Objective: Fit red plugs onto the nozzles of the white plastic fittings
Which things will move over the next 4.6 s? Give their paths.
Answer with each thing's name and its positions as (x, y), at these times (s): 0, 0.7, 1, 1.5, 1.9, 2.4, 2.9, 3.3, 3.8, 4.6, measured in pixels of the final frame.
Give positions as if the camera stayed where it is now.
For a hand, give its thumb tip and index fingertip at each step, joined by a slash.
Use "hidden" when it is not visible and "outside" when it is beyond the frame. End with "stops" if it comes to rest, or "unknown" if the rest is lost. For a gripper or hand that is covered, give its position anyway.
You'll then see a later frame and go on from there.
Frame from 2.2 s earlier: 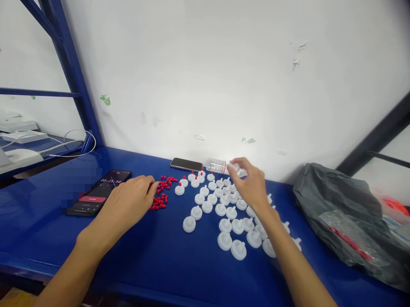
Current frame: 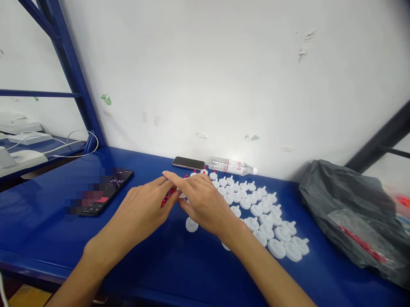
white plastic fitting: (182, 195) (206, 177) (214, 171) (207, 179) hidden hidden hidden hidden hidden hidden
white plastic fitting: hidden hidden hidden hidden hidden hidden (187, 184) (180, 191) (193, 187) (206, 182)
left hand: (173, 191)/(173, 193) (158, 172)/(143, 200) (147, 180)/(151, 186) (140, 197)/(146, 199) (144, 196)/(149, 200) (142, 195)/(152, 194) (178, 188)/(170, 194) (174, 188)/(172, 202) (160, 177)/(143, 203) (143, 197)/(147, 202)
right hand: (182, 192)/(165, 174) (203, 167)/(191, 162) (210, 169)/(210, 168) (197, 181)/(196, 183) (215, 171)/(211, 170) (208, 180)/(208, 173) (194, 186)/(173, 174) (185, 189)/(163, 173) (182, 184)/(164, 176) (205, 177)/(202, 177)

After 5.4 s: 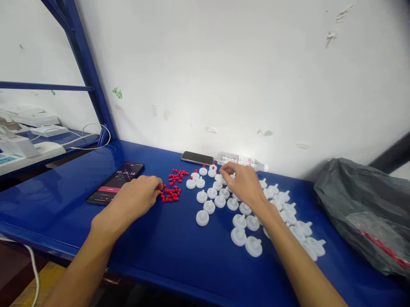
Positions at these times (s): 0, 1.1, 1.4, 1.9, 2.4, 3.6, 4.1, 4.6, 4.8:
white plastic fitting: (191, 183) (191, 183) (189, 185) (195, 182) (190, 189) (223, 159) (221, 159) hidden hidden
left hand: (157, 190)/(160, 193) (155, 187)/(165, 187) (154, 184)/(165, 179) (182, 180)/(180, 188) (182, 186)/(182, 196) (154, 187)/(156, 195) (151, 189)/(154, 193) (154, 176)/(160, 180) (158, 178)/(162, 184)
right hand: (223, 170)/(219, 173) (207, 181)/(201, 175) (189, 190)/(183, 184) (195, 190)/(188, 187) (189, 194)/(181, 182) (221, 163)/(223, 160) (218, 165)/(219, 161) (215, 164)/(216, 159) (211, 167)/(212, 161)

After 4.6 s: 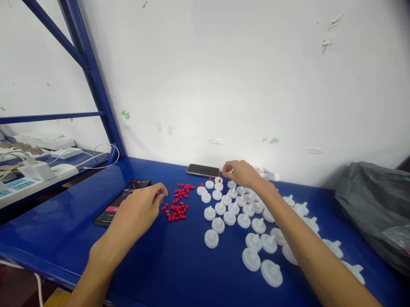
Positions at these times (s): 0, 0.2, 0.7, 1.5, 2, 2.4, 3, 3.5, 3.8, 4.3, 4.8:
white plastic fitting: (218, 180) (218, 180) (219, 154) (184, 187) (234, 154) (224, 174) (224, 178) (224, 182) stops
white plastic fitting: (218, 186) (218, 186) (218, 186) (218, 186) (218, 186) (218, 186) (218, 186) (213, 171) (193, 192) (191, 187) (223, 166)
small red plug: (220, 179) (219, 172) (217, 148) hidden hidden hidden hidden hidden hidden hidden hidden
small red plug: hidden hidden (221, 181) (221, 181) (221, 181) (221, 181) (219, 181) (211, 166) (192, 186) hidden hidden
left hand: (159, 194)/(166, 197) (163, 195)/(168, 201) (171, 187)/(172, 187) (182, 186)/(169, 212) (166, 191)/(163, 202) (156, 208)/(162, 208) (163, 207)/(169, 204) (183, 187)/(182, 191) (190, 192)/(185, 199) (185, 189)/(177, 207) (170, 192)/(174, 196)
right hand: (221, 176)/(222, 170) (217, 180)/(218, 173) (216, 153)/(214, 151) (168, 210)/(175, 194) (226, 152)/(230, 151) (220, 174)/(221, 167) (217, 183)/(216, 177) (213, 170)/(209, 168) (191, 197)/(187, 190) (182, 202)/(186, 195) (219, 168)/(219, 167)

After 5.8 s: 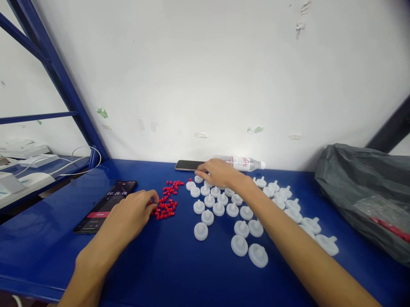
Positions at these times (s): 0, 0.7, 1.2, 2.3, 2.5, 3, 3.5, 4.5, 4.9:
white plastic fitting: (199, 178) (183, 173) (162, 185) (201, 178) (200, 179) hidden hidden hidden hidden
white plastic fitting: (191, 185) (191, 185) (191, 185) (191, 185) (191, 185) (189, 181) (174, 184) (192, 175) (191, 185)
small red plug: (194, 171) (178, 167) hidden hidden hidden hidden hidden hidden hidden
left hand: (153, 203)/(156, 206) (163, 181)/(163, 185) (159, 185)/(155, 201) (148, 205)/(150, 208) (149, 202)/(154, 207) (147, 193)/(155, 195) (170, 186)/(167, 194) (149, 192)/(155, 192) (150, 196)/(155, 194)
right hand: (200, 181)/(200, 175) (182, 174)/(174, 167) (169, 181)/(159, 184) (196, 178)/(197, 171) (194, 176)/(196, 170) (189, 176)/(190, 176) (167, 189)/(159, 177) (187, 174)/(188, 174) (185, 179)/(190, 177)

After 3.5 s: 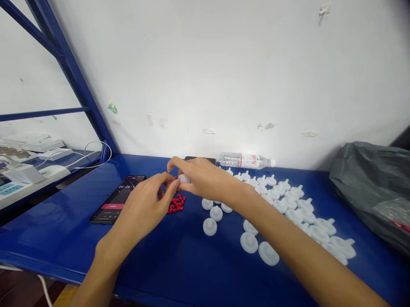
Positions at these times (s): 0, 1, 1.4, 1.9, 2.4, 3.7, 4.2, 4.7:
white plastic fitting: (184, 179) (201, 171) (199, 181) stops
left hand: (180, 181)/(177, 189) (159, 187)/(164, 187) (160, 191)/(164, 188) (161, 192)/(164, 190) (163, 190)/(165, 195) (165, 191)/(169, 190) (165, 192)/(169, 191) (158, 181)/(163, 184)
right hand: (177, 184)/(170, 172) (195, 170)/(197, 170) (193, 175)/(198, 173) (191, 166)/(191, 174) (187, 167)/(187, 176) unknown

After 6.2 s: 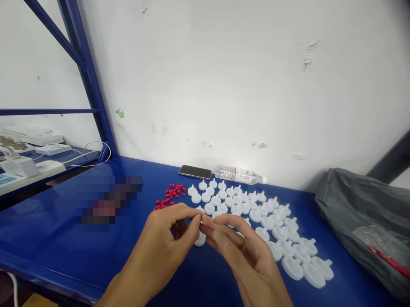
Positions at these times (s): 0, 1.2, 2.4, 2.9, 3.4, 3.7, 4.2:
left hand: (200, 216)/(207, 226) (203, 216)/(199, 234) (210, 232)/(215, 229) (210, 237)/(223, 238) (211, 236)/(226, 241) (211, 233)/(223, 245) (212, 234)/(225, 239)
right hand: (218, 229)/(212, 225) (224, 232)/(227, 212) (218, 237)/(233, 232) (216, 238)/(231, 241) (220, 234)/(233, 237) (223, 234)/(236, 236) (217, 237)/(230, 243)

